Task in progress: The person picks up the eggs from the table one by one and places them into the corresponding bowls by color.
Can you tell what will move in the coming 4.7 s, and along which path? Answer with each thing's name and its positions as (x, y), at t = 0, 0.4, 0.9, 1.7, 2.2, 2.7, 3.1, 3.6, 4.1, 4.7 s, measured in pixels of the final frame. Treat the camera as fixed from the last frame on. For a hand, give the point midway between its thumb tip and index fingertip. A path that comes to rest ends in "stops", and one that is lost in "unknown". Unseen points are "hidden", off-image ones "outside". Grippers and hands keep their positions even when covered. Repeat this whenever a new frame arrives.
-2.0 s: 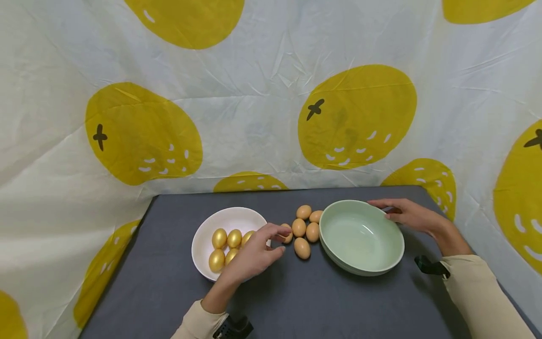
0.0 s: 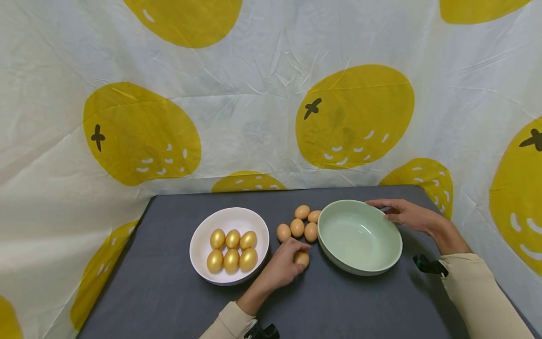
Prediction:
brown egg: (302, 259) (300, 263) (301, 259) (314, 232) (332, 223) (338, 224) (345, 227) (351, 230) (350, 236) (353, 244)
left hand: (312, 257) (308, 263) (309, 258) (325, 228) (340, 222) (348, 223) (357, 226) (362, 231) (359, 237) (360, 239)

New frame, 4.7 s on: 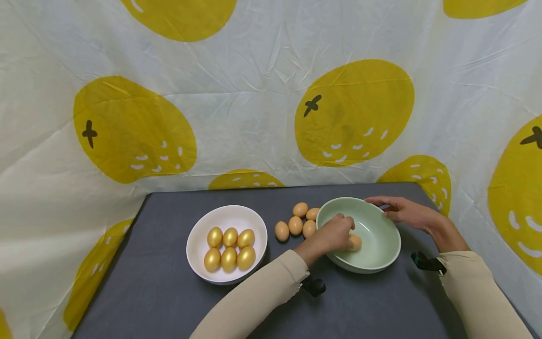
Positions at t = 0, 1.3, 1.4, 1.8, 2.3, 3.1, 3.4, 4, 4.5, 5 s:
brown egg: (353, 243) (358, 254) stops
brown egg: (282, 231) (282, 231) (282, 231) (282, 231) (283, 232) (283, 225) (285, 215) (289, 214) (296, 213) (311, 219)
left hand: (359, 237) (305, 208) (302, 209) (299, 217) (292, 224) (290, 220) (292, 214) (298, 213) (305, 213) (319, 219)

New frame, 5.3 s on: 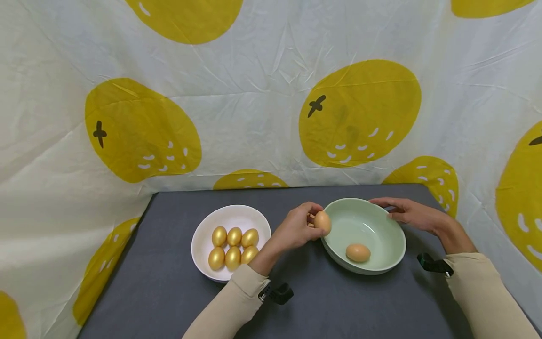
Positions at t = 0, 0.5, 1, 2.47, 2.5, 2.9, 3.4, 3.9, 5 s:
brown egg: (323, 222) (330, 226) (334, 227) (348, 238) (348, 238) (349, 240) (351, 247) (351, 253) (363, 258)
left hand: (331, 222) (338, 226) (343, 228) (357, 237) (357, 237) (359, 240) (360, 249) (359, 254) (324, 215)

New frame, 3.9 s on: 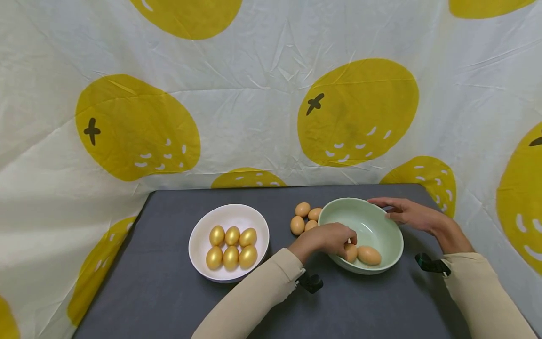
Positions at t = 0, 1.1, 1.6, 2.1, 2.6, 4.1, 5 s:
brown egg: (350, 252) (361, 257) stops
brown egg: (297, 225) (297, 225) (297, 225) (299, 226) (299, 226) (300, 219) (305, 213)
left hand: (358, 254) (323, 215) (310, 215) (307, 218) (305, 223) (307, 218) (313, 212)

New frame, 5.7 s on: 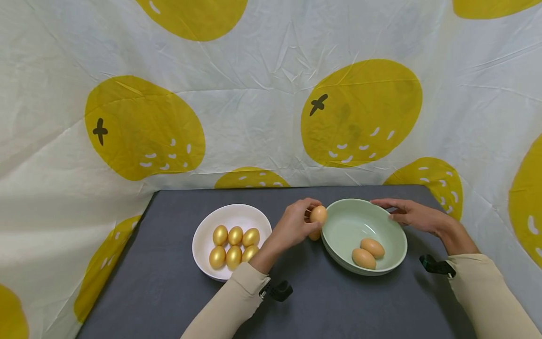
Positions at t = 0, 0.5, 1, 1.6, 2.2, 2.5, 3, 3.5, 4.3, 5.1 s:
brown egg: (318, 216) (325, 216) (330, 218) (333, 223) (335, 223) (336, 224) (341, 225) (350, 240) (353, 252) (356, 257)
left hand: (327, 215) (334, 216) (339, 217) (342, 222) (344, 223) (346, 224) (351, 225) (360, 240) (364, 254) (353, 233)

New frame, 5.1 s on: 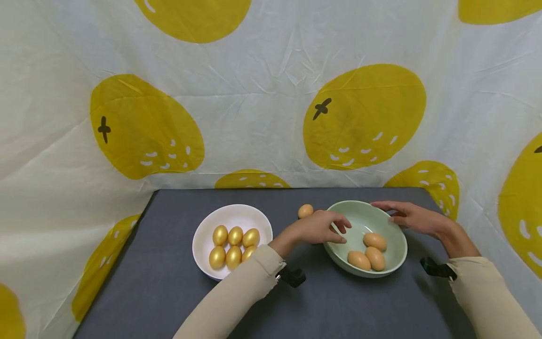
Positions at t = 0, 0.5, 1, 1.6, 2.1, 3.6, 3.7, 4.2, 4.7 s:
left hand: (354, 236) (324, 201) (316, 201) (312, 205) (315, 210) stops

